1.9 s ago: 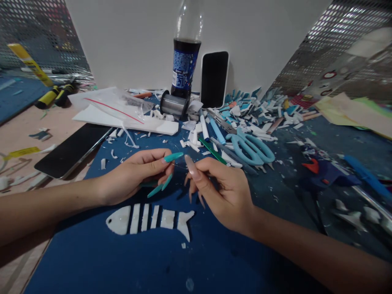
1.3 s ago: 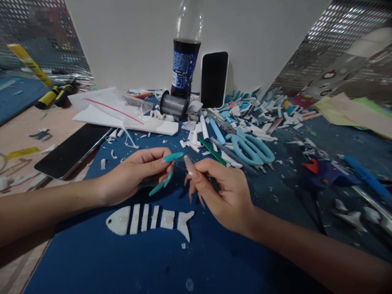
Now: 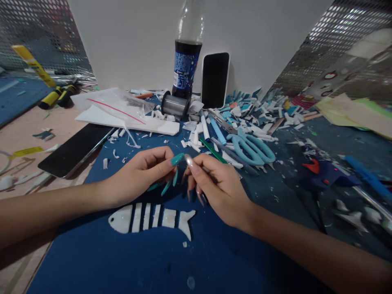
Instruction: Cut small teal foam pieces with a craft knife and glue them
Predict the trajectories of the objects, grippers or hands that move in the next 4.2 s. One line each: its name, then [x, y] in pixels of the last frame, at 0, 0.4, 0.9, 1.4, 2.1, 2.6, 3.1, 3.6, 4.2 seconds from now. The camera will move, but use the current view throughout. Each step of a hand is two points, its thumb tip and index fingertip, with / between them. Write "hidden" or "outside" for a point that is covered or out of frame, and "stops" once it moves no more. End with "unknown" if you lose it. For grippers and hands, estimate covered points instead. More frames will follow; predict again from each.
thin clear fishing line: [182, 167] [178, 167] [178, 164] [180, 167] [182, 169] [182, 171] [178, 164] [173, 161] [161, 152]
left hand: [178, 159]/[170, 172] [180, 163]/[170, 175] [175, 156]/[165, 168] [178, 160]/[172, 172] [180, 162]/[172, 178] [183, 166]/[177, 181] [170, 159]/[160, 174] [169, 154]/[161, 170] [148, 127]/[145, 145]
right hand: [190, 164]/[190, 181] [183, 174]/[184, 181] [186, 166]/[188, 187] [186, 167]/[187, 180] [187, 167]/[188, 184] [186, 170]/[190, 186] [183, 164]/[185, 181] [182, 170]/[190, 181] [183, 169]/[184, 176]

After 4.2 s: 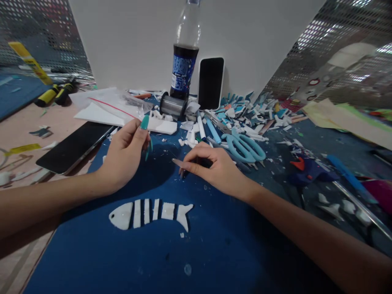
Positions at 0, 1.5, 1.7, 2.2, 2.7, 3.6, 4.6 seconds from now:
thin clear fishing line: [160, 149] [160, 143] [161, 143] [175, 163] [174, 161] [176, 151] [181, 161]
left hand: [148, 125]/[145, 142] [157, 136]/[158, 149] [158, 136]/[157, 150] [168, 160]/[162, 173] [167, 161]/[159, 175] [162, 143]/[157, 143] [176, 157]/[171, 170]
right hand: [181, 164]/[182, 172] [192, 185]/[187, 155] [194, 183]/[187, 156] [182, 154]/[180, 174] [179, 156]/[182, 173] [191, 150]/[194, 167] [193, 160]/[196, 173]

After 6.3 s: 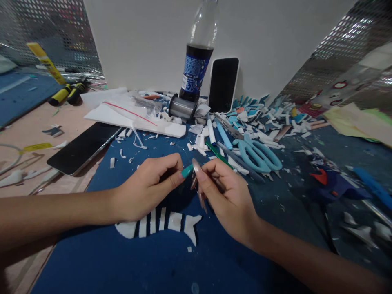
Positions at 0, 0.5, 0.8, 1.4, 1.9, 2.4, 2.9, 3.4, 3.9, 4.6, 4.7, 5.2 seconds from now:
thin clear fishing line: [189, 173] [179, 169] [178, 169] [186, 181] [180, 156] [189, 163] [191, 164] [193, 177] stops
metal key ring with chain: [194, 180] [192, 182] [193, 187] [204, 200] [197, 184] [195, 185] [193, 191] [204, 194] [194, 185] stops
left hand: [185, 170]/[173, 181] [167, 160]/[162, 174] [163, 156]/[158, 172] [174, 175]/[172, 189] [160, 136]/[156, 144] [178, 152]/[170, 149] [170, 153]/[170, 155] [184, 158]/[175, 172] [191, 167]/[181, 186] stops
right hand: [197, 170]/[201, 185] [192, 172]/[195, 188] [196, 175]/[188, 191] [211, 175]/[194, 197] [205, 165]/[204, 191] [212, 160]/[207, 186] [211, 164]/[207, 190] [240, 167]/[221, 188] [205, 188]/[207, 213] stops

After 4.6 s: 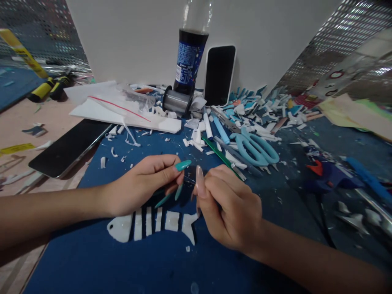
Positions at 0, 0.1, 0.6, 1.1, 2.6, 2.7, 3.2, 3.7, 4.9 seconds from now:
thin clear fishing line: [189, 174] [189, 174] [189, 174] [188, 174] hidden [181, 186] [177, 170] [180, 167] [186, 175]
left hand: [187, 164]/[176, 184] [187, 164]/[176, 185] [186, 165]/[177, 185] [185, 164]/[178, 184] [177, 183]/[172, 197] [173, 175]/[171, 189] [153, 157]/[148, 163] [146, 155]/[148, 163] [183, 165]/[165, 184]
right hand: [198, 186]/[204, 211] [199, 185]/[205, 210] [200, 184]/[206, 211] [196, 186]/[204, 209] [188, 196]/[187, 204] [191, 186]/[191, 203] [207, 161]/[207, 189] [205, 162]/[206, 191] [197, 178]/[206, 207]

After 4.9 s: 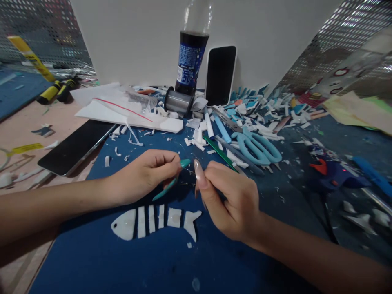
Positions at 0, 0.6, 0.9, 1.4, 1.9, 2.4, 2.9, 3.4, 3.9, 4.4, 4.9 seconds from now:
thin clear fishing line: [187, 172] [187, 170] [183, 163] [187, 170] [187, 171] [187, 171] [187, 171] [186, 173] [183, 172] [180, 168] [183, 168]
left hand: [184, 163]/[167, 181] [178, 157]/[167, 180] [168, 136]/[162, 157] [181, 160]/[176, 176] [184, 162]/[177, 177] [183, 162]/[176, 177] [184, 162]/[176, 178] [186, 166]/[181, 180] [185, 164]/[176, 182] [182, 159]/[167, 176] [181, 160]/[172, 172]
right hand: [198, 175]/[207, 203] [200, 177]/[210, 207] [202, 172]/[209, 204] [197, 175]/[204, 203] [197, 177]/[204, 205] [197, 178]/[203, 204] [197, 177]/[204, 205] [193, 178]/[200, 201] [188, 179]/[199, 202] [188, 176]/[193, 198] [193, 172]/[191, 192]

